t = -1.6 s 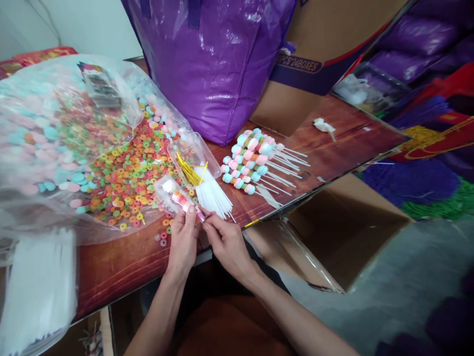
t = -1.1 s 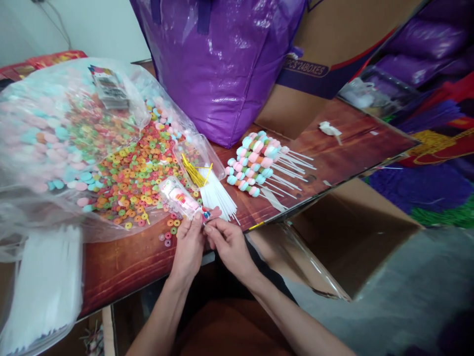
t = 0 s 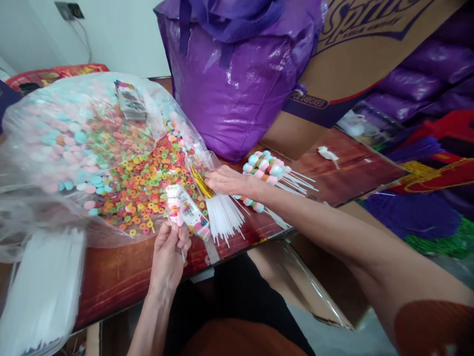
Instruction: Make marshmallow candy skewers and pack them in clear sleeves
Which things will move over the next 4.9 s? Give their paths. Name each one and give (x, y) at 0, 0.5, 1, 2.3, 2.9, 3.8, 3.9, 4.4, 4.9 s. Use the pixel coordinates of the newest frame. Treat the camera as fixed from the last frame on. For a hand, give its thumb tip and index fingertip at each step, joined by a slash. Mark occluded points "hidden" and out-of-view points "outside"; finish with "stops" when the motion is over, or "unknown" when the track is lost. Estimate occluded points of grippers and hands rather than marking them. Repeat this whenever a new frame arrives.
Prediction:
pink and white marshmallow skewer: (174, 209) (178, 207) (175, 205) (203, 207) (202, 201) (230, 230) (232, 225) (267, 235) hidden
clear printed sleeve: (174, 206) (178, 204) (175, 202) (203, 205) (202, 199) (230, 230) (231, 224) (267, 235) hidden
gold twist tie: hidden hidden (210, 171) (206, 230) (208, 225) (226, 234) (236, 236) (279, 264) hidden
clear printed sleeve: (193, 215) (193, 215) (193, 215) (193, 215) (193, 215) (193, 215) (193, 215) (193, 215) (198, 207)
left hand: (181, 224)/(176, 230) (183, 223)/(181, 227) (182, 220)/(173, 220) (207, 227)/(203, 229) (206, 222)/(202, 223) (218, 225)/(227, 244) (235, 235)/(239, 249) (256, 251)/(262, 257) (193, 215)/(193, 216)
right hand: (210, 184)/(211, 186) (209, 186)/(212, 192) (217, 174)/(210, 173) (208, 227)/(212, 231) (216, 223)/(208, 226) (240, 234)/(236, 240) (245, 238)/(239, 242) (290, 278)/(286, 288) (314, 249)/(305, 248)

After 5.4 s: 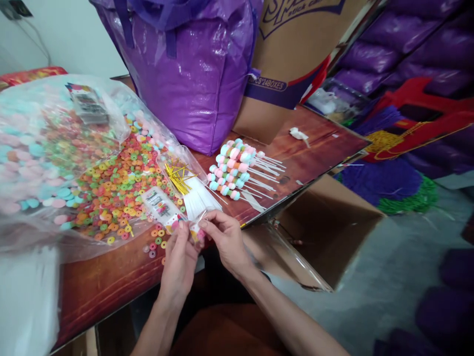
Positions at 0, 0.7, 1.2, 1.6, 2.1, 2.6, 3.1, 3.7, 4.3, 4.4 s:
blue-ended pastel marshmallow skewer: (224, 190) (224, 190) (224, 190) (224, 190) (224, 190) (225, 189) (230, 194) (215, 217) (211, 220) (211, 220)
clear printed sleeve: (190, 227) (199, 223) (195, 217) (198, 217) (198, 219) (192, 215) (181, 210) (178, 211) (175, 213) (174, 213)
left hand: (185, 221)/(192, 222) (193, 215)/(192, 217) (192, 215)/(187, 220) (190, 214)/(188, 219) (184, 215)/(185, 218) (176, 212)/(173, 222) (164, 206)/(164, 215) (161, 206)/(162, 210) (157, 204)/(160, 210) (157, 205)/(162, 211)
right hand: (199, 220)/(201, 225) (212, 217)/(226, 232) (212, 217)/(216, 223) (209, 216)/(212, 220) (219, 210)/(225, 231) (246, 195)/(243, 205) (251, 207)/(246, 211) (249, 224)/(242, 227) (243, 228)/(238, 232) (242, 229)/(237, 234)

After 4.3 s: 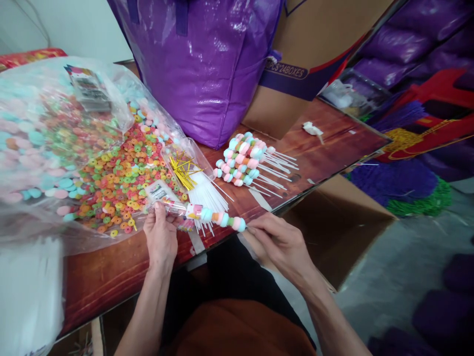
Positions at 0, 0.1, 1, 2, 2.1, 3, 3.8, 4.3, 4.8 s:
blue-ended pastel marshmallow skewer: (217, 218) (217, 218) (214, 198) (224, 198) (220, 205) (203, 224) (193, 220) (187, 219) (184, 214)
left hand: (161, 200)/(164, 206) (162, 201)/(166, 207) (162, 205)/(167, 207) (162, 203)/(164, 208) (159, 203)/(162, 208) (164, 205)/(170, 209) (175, 207)/(183, 210) (184, 207)/(186, 210) (176, 208)/(191, 208)
right hand: (252, 227)/(246, 232) (251, 229)/(245, 234) (229, 221)/(229, 229) (238, 218)/(235, 225) (240, 224)/(237, 233) (229, 234)/(227, 242) (217, 231)/(217, 244) (210, 233)/(204, 242) (205, 228)/(198, 234)

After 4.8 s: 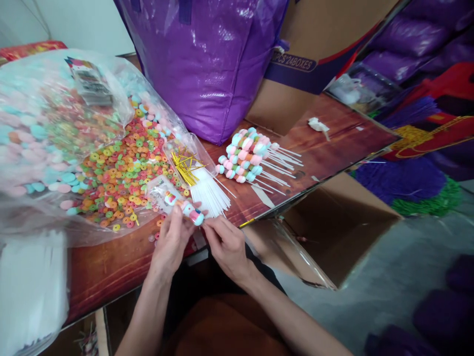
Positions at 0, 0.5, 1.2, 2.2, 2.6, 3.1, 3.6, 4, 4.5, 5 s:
blue-ended pastel marshmallow skewer: (187, 209) (182, 209) (170, 202) (146, 194) (146, 197) (153, 194) (166, 189) (179, 187) (183, 193) (188, 196)
clear printed sleeve: (176, 201) (172, 202) (168, 201) (147, 197) (146, 195) (152, 192) (166, 188) (179, 186) (184, 191) (188, 194)
gold twist tie: hidden hidden hidden hidden hidden (186, 162) (175, 201) (182, 213) (180, 217) (186, 220)
left hand: (179, 203)/(193, 203) (179, 202)/(188, 204) (181, 204)/(185, 207) (162, 213)/(175, 207) (153, 215)/(156, 221) (162, 214)/(159, 219) (170, 209)/(163, 209) (181, 213)/(173, 214) (178, 212)/(173, 223) (181, 215)/(184, 225)
right hand: (208, 224)/(200, 229) (203, 224)/(197, 232) (192, 228)/(187, 237) (172, 214)/(176, 234) (193, 171)/(191, 178) (190, 165)/(186, 163) (181, 195)/(184, 190) (187, 210)/(187, 214) (184, 213)/(189, 221) (190, 219)/(192, 225)

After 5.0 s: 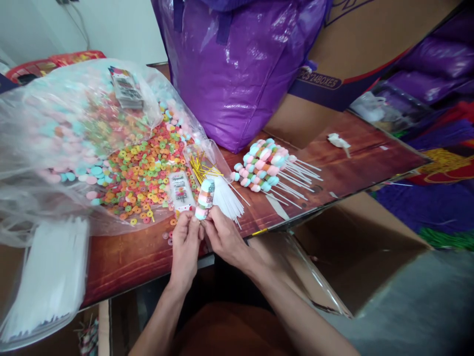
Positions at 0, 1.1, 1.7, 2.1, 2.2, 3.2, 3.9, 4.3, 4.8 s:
blue-ended pastel marshmallow skewer: (205, 199) (225, 213) (354, 234) hidden hidden hidden hidden hidden hidden
clear printed sleeve: (205, 197) (225, 213) (354, 234) hidden hidden hidden hidden hidden hidden
gold twist tie: (201, 222) (222, 221) (331, 250) hidden hidden hidden hidden hidden hidden
clear printed sleeve: (181, 193) (181, 193) (188, 192) (188, 199) (194, 200) (217, 215) (214, 203) (203, 204) (200, 202)
pastel marshmallow skewer: hidden hidden hidden hidden hidden hidden hidden (272, 157) (235, 202)
right hand: (205, 221)/(207, 227) (236, 219)/(233, 229) (322, 248)/(316, 248) (327, 235)/(326, 232) (260, 229)/(256, 223) (226, 212)/(233, 233) (272, 170)/(270, 182) (291, 171)/(284, 176) (273, 214)/(264, 217)

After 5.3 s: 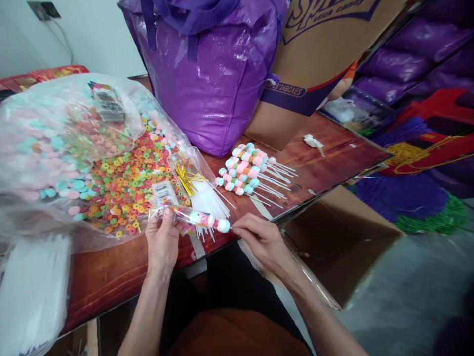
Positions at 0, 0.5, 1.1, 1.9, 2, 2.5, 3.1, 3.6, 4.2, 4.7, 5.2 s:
pastel marshmallow skewer: (209, 221) (203, 225) (190, 221) (186, 221) (184, 220) (184, 221) (179, 220) (179, 219) (181, 219) (177, 221) (176, 221)
left hand: (172, 208)/(169, 210) (171, 207)/(169, 211) (186, 214)/(191, 217) (185, 213)/(190, 218) (185, 214)/(191, 220) (176, 210)/(186, 213) (175, 211)/(182, 211) (181, 213)/(187, 214) (175, 210)/(185, 211) (177, 211)/(184, 211) (169, 214)/(178, 205)
right hand: (236, 227)/(231, 234) (229, 232)/(226, 240) (214, 235)/(209, 243) (208, 232)/(205, 242) (205, 232)/(202, 241) (207, 231)/(200, 235) (199, 241)/(189, 235) (198, 233)/(192, 229) (200, 229)/(191, 222) (195, 239)/(187, 226) (194, 242)/(183, 230)

